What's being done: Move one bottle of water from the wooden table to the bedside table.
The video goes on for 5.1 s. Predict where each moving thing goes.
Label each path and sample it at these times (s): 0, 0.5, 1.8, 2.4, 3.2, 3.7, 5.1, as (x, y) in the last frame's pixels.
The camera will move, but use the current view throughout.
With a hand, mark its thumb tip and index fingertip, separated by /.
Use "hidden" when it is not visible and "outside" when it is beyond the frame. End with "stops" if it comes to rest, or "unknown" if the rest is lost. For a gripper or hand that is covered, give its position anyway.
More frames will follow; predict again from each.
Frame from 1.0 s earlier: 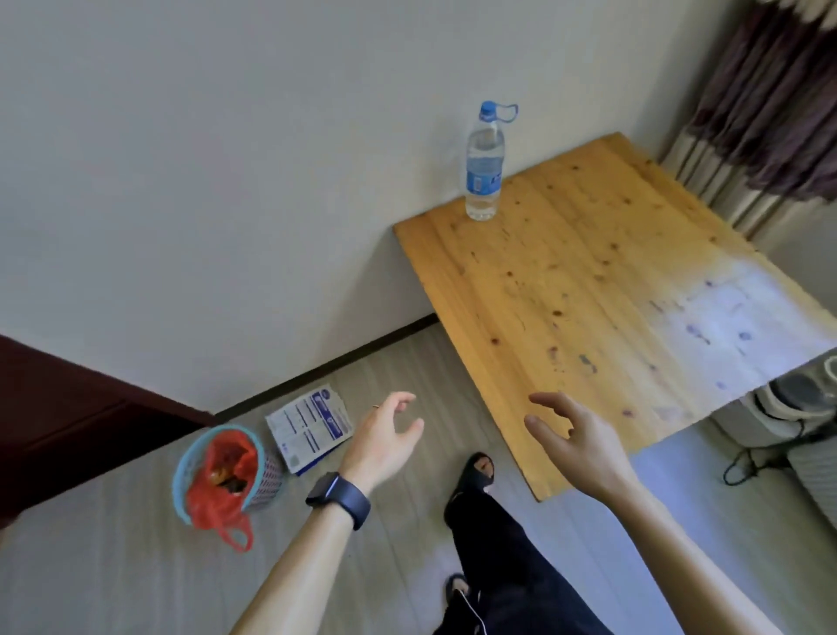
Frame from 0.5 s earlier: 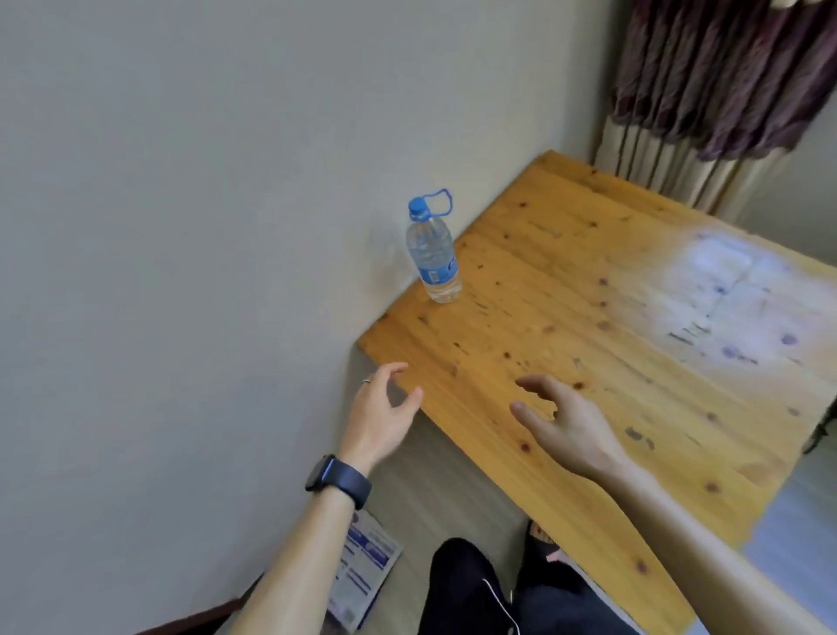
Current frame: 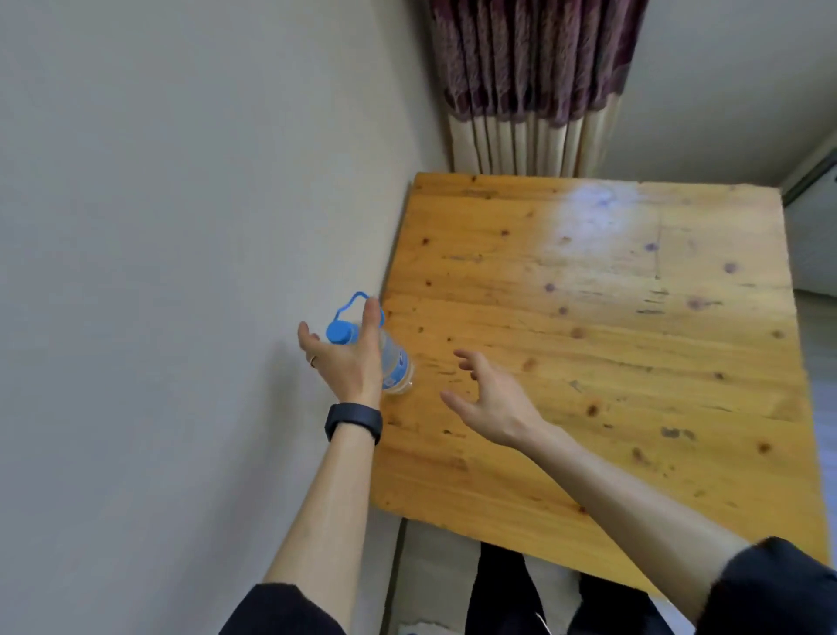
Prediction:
large clear water bottle with blue cap and handle: (383, 361) (360, 350) hidden hidden hidden hidden hidden
left hand: (376, 301)/(308, 322) (357, 323)/(336, 315) unknown
right hand: (441, 391)/(457, 350) (349, 382)/(374, 333) unknown

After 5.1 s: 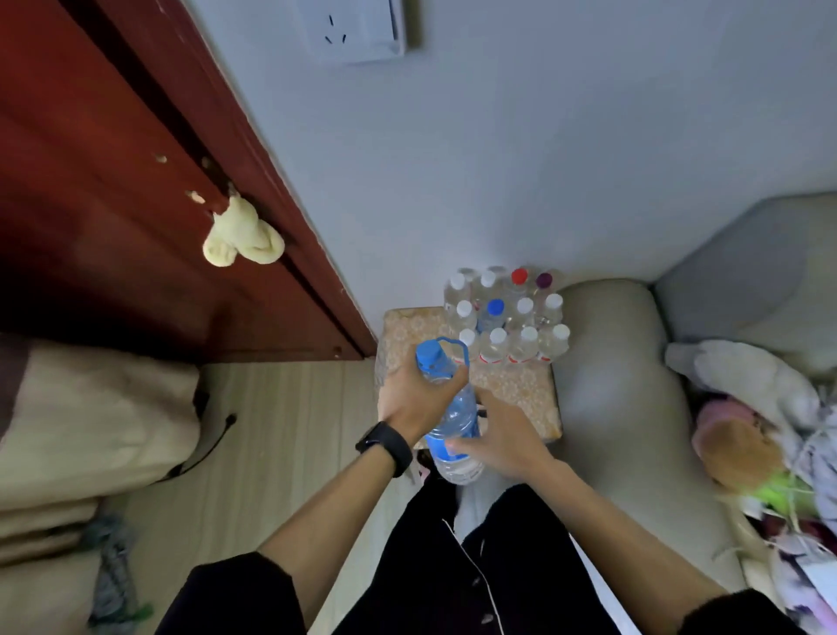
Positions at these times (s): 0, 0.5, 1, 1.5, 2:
large clear water bottle with blue cap and handle: (451, 416) (430, 309) (427, 286) stops
left hand: (463, 364)/(437, 356) (445, 292)/(423, 282) (444, 286)/(406, 267) (434, 297)/(408, 272) (440, 280)/(408, 280)
right hand: (449, 443)/(452, 401) (466, 312)/(478, 280) (470, 317)/(485, 293) stops

